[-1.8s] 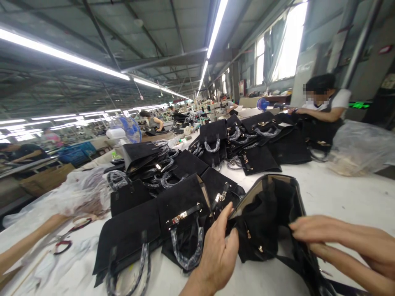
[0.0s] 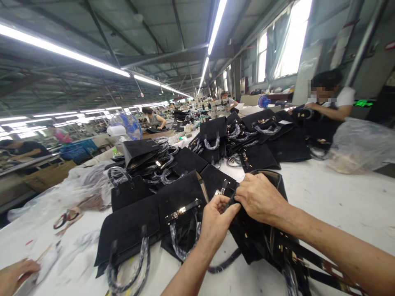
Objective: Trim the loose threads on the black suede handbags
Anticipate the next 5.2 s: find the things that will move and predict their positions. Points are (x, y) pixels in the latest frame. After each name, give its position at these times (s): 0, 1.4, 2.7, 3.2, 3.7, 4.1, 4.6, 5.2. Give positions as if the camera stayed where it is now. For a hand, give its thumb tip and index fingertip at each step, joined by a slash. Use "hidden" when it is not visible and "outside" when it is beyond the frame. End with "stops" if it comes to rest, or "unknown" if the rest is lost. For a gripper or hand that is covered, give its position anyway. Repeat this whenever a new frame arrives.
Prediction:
black suede handbag: (262, 230) (264, 225) (264, 231) (264, 232) (267, 230) (271, 229) (268, 230) (266, 229)
left hand: (236, 205)/(235, 204) (238, 203)/(240, 204) (250, 202)/(261, 190) (250, 202)/(261, 191) (255, 186)/(251, 184) (256, 186)/(260, 183) (257, 186)/(262, 184) (244, 178)/(243, 184)
right hand: (237, 195)/(243, 203) (250, 178)/(249, 177) (262, 179)/(262, 182) (261, 177)/(261, 182) (263, 177)/(261, 179) (270, 176)/(266, 176) (269, 175)/(264, 174) (287, 181)/(286, 180)

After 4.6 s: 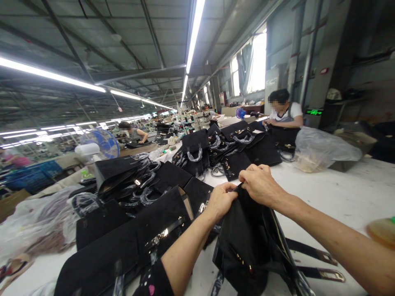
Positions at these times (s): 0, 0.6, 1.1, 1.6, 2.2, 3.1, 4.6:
black suede handbag: (250, 240) (247, 239) (252, 233) (261, 225) (263, 224) (266, 224) (262, 217)
left hand: (236, 196)/(241, 193) (223, 189)/(223, 196) (225, 192)/(229, 183) (258, 202)/(258, 196) (259, 190)/(257, 189) (258, 181)/(254, 182) (240, 182)/(240, 177)
right hand: (246, 184)/(242, 183) (258, 189)/(259, 187) (285, 241)/(278, 216) (296, 232)/(290, 208) (285, 201)/(287, 197) (286, 192)/(287, 194) (267, 179)/(269, 182)

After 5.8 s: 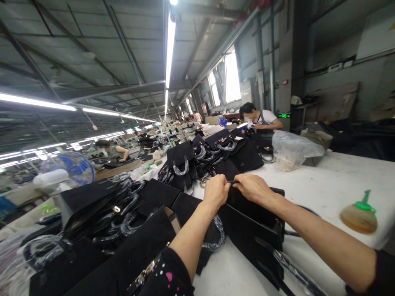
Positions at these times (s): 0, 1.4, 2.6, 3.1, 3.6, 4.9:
left hand: (230, 184)/(226, 186) (222, 197)/(219, 194) (222, 192)/(220, 193) (222, 193)/(220, 195) (222, 191)/(221, 193) (225, 189)/(224, 189)
right hand: (236, 185)/(239, 186) (227, 192)/(224, 189) (230, 188)/(226, 185) (229, 187)/(226, 187) (227, 189)/(224, 191) (251, 202)/(249, 198)

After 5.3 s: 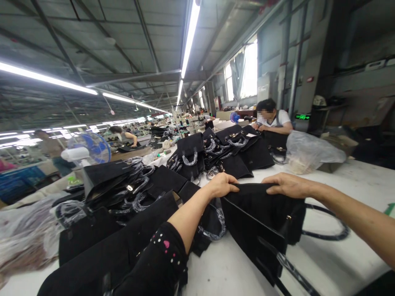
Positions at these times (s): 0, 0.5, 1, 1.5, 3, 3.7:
left hand: (237, 191)/(239, 189) (236, 187)/(238, 181) (235, 184)/(233, 184) (234, 185)/(234, 187) (233, 183)/(235, 182) (236, 180)/(233, 181)
right hand: (267, 193)/(264, 195) (265, 189)/(265, 188) (269, 188)/(269, 186) (269, 188)/(269, 187) (264, 185)/(267, 188) (264, 186)/(267, 188)

